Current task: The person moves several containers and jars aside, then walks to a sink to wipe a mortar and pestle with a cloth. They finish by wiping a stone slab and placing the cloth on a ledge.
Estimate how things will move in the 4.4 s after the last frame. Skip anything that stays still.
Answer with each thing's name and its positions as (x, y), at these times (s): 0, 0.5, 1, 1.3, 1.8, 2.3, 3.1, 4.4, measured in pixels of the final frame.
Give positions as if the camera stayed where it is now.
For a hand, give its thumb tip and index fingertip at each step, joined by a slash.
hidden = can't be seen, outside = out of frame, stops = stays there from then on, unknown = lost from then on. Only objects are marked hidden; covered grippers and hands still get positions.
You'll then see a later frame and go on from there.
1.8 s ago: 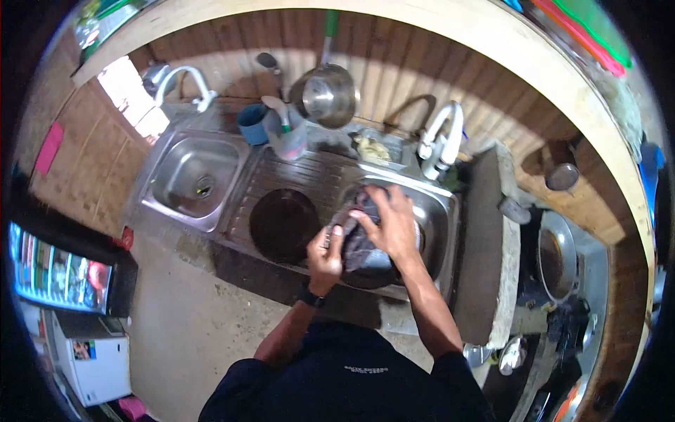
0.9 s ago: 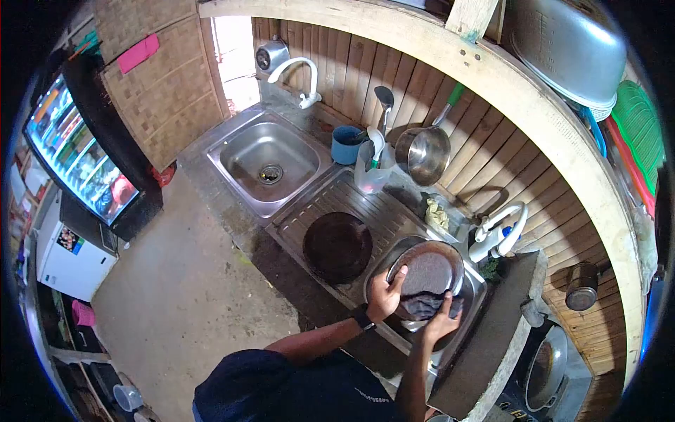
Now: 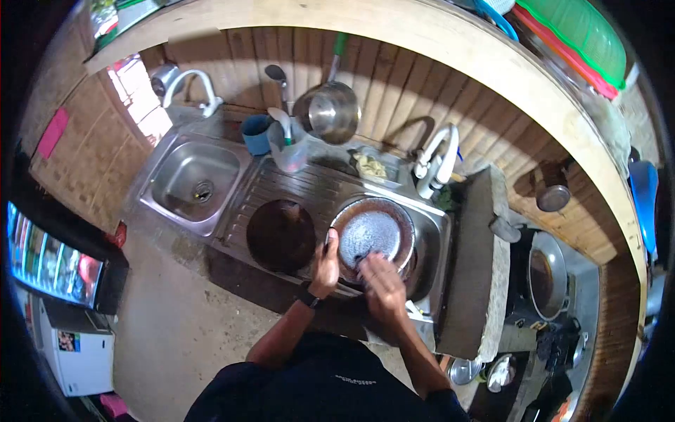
dark purple cloth: (366, 268) (361, 270) (359, 272) (361, 271) (439, 303) (394, 302) (402, 303) (391, 251)
round reddish-brown plate: (371, 238) (370, 244) (375, 255) (362, 233) (394, 269) (316, 227) (286, 233) (286, 233)
left hand: (330, 232)/(345, 235) (322, 232)/(342, 234) (335, 239)/(344, 250) (321, 239)/(336, 238) (373, 254)/(376, 250) (283, 227)/(281, 240) (253, 236)/(239, 229) (345, 235)/(346, 232)
right hand: (375, 283)/(368, 261) (368, 287)/(359, 264) (366, 245)/(373, 207) (374, 266)/(382, 234) (438, 272)/(431, 257) (393, 289)/(381, 283) (399, 291)/(391, 287) (392, 232)/(407, 219)

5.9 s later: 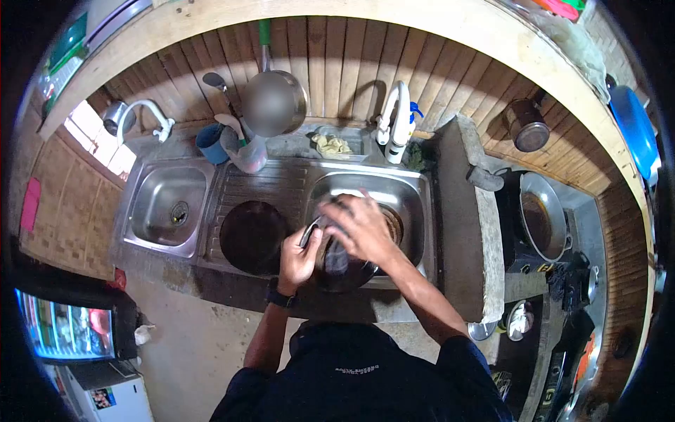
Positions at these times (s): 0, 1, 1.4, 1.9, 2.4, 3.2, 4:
dark purple cloth: (336, 245) (346, 232) (361, 221) (350, 249) (364, 269) (386, 296) (321, 269)
round golden-brown worn plate: (344, 243) (356, 235) (343, 235) (326, 235) (346, 242) (338, 239) (265, 240)
left hand: (316, 229)/(317, 237) (322, 227)/(330, 227) (306, 226)/(318, 230) (283, 227)/(297, 221) (322, 227)/(328, 226) (305, 221)/(294, 225) (234, 245)/(229, 249)
right hand: (332, 229)/(328, 206) (347, 230)/(356, 200) (359, 233)/(366, 201) (355, 269)/(345, 246) (372, 245)/(355, 235) (385, 257)/(368, 253) (308, 248)/(309, 234)

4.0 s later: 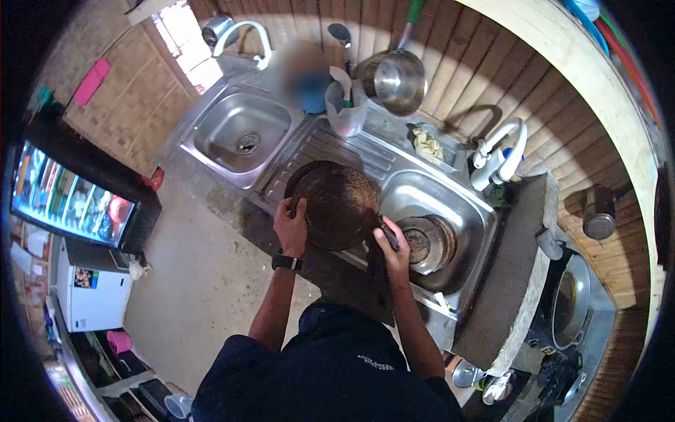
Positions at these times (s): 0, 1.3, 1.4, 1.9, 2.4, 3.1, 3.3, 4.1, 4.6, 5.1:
dark purple cloth: (380, 258) (425, 274) (426, 274) (437, 243) (441, 251) (460, 247) (460, 230) (451, 285) (471, 269) (441, 241)
round golden-brown worn plate: (335, 206) (323, 198) stops
round grey speckled plate: (420, 243) (413, 244) (415, 244) (421, 244) (422, 238) (425, 236) (426, 242) (400, 254) (408, 260) (408, 253)
left hand: (305, 198)/(295, 199) (409, 234)/(399, 218) (413, 233)/(402, 218) (427, 224)/(416, 238) (404, 207)/(393, 238) (408, 204)/(407, 223) (416, 210)/(393, 239) (370, 198)/(399, 218) (390, 239)/(397, 229) (381, 227)/(393, 225)
right hand: (378, 234)/(383, 221) (432, 266)/(435, 271) (433, 264)/(437, 270) (450, 226)/(456, 219) (455, 233)/(458, 219) (465, 255)/(466, 246) (467, 231)/(468, 220) (417, 294)/(432, 288) (504, 241)/(496, 243) (429, 247)/(443, 226)

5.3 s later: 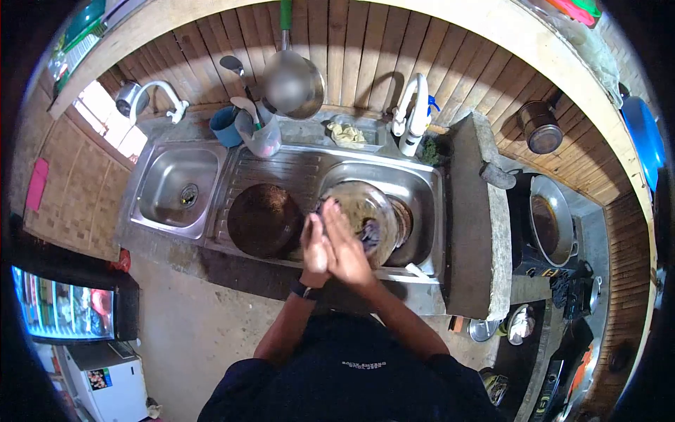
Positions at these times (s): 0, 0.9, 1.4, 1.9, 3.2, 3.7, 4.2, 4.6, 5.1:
dark purple cloth: (364, 232) (391, 243) (389, 240) (392, 241) (361, 207) (341, 209) (384, 234) (318, 191) (298, 201)
round grey speckled plate: (356, 224) (261, 221) stops
round dark brown plate: (370, 228) (370, 228) (370, 228) (371, 229) (363, 224) (358, 213) (340, 220) (347, 213) (351, 211)
left hand: (310, 218)/(327, 210) (221, 221)/(229, 227) (224, 222)/(221, 223) (347, 222)/(346, 218) (320, 214)/(329, 231) (319, 214)/(326, 231) (299, 211)/(315, 213) (305, 210)/(319, 219) (304, 211)/(318, 225)
right hand: (329, 235)/(332, 207) (385, 236)/(398, 226) (380, 236)/(402, 223) (380, 240)/(401, 228) (356, 221)/(357, 190) (343, 204)/(353, 172) (379, 216)/(374, 195) (322, 218)/(323, 184) (323, 215)/(312, 177)

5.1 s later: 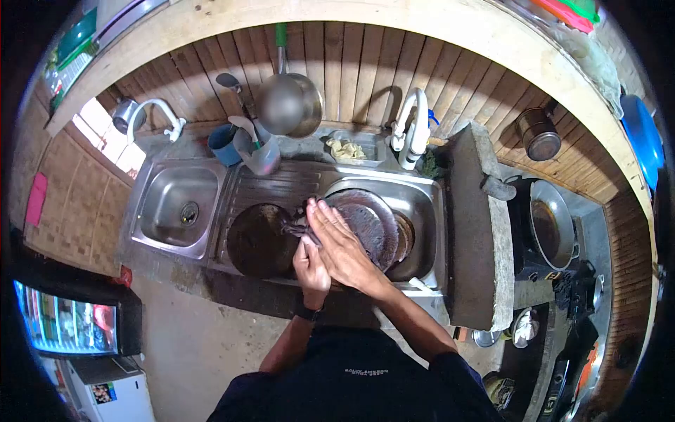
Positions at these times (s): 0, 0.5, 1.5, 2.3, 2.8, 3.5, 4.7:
dark purple cloth: (302, 226) (326, 241) (383, 308) (301, 243) (391, 269) (401, 262) (368, 265)
round dark brown plate: (354, 232) (339, 224) (355, 235) (265, 241) stops
round rusty brown plate: (402, 235) (402, 235) (402, 235) (402, 235) (383, 241) (381, 239) (352, 236)
left hand: (308, 235)/(322, 248) (292, 228)/(310, 232) (315, 219)/(316, 228) (239, 265)/(227, 263) (360, 247)/(357, 236) (363, 227)/(363, 230) (303, 228)/(326, 226)
right hand: (327, 239)/(315, 203) (322, 274)/(310, 248) (395, 244)/(365, 248) (283, 236)/(305, 228) (394, 250)/(400, 249) (408, 238)/(410, 243) (367, 277)/(365, 271)

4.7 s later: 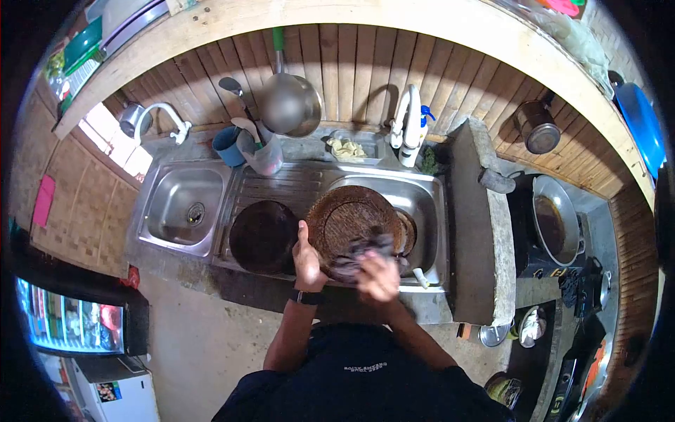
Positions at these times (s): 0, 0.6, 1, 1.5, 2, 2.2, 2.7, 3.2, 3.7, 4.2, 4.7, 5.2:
dark purple cloth: (364, 256) (338, 234) (402, 242) (392, 247) (349, 211) (323, 227) (309, 235) (305, 244) (341, 242) (400, 245) (396, 241) (379, 208)
round rusty brown plate: (353, 232) (369, 229) (355, 224) (362, 251) (346, 239) (343, 232) (315, 233) (263, 240) stops
round pale-rimmed speckled plate: hidden hidden hidden hidden (382, 232) (382, 232) (382, 232) (382, 232) (382, 232) (380, 235) (369, 230) (363, 236)
left hand: (301, 221)/(324, 220) (303, 236)/(317, 229) (294, 214)/(319, 211) (341, 244)/(352, 238) (318, 233)/(327, 227) (295, 231)/(310, 221) (262, 238)/(280, 229) (223, 253)/(230, 253) (236, 241)/(225, 232) (362, 230)/(352, 224) (341, 212)/(348, 219) (331, 232)/(337, 227)
right hand: (363, 268)/(360, 262) (329, 269)/(317, 249) (399, 222)/(408, 217) (378, 230)/(387, 219) (353, 237)/(346, 204) (319, 262)/(304, 232) (299, 260)/(282, 240) (289, 239)/(295, 228) (343, 228)/(349, 228) (397, 242)/(409, 244) (393, 244)/(391, 236) (385, 207)/(387, 199)

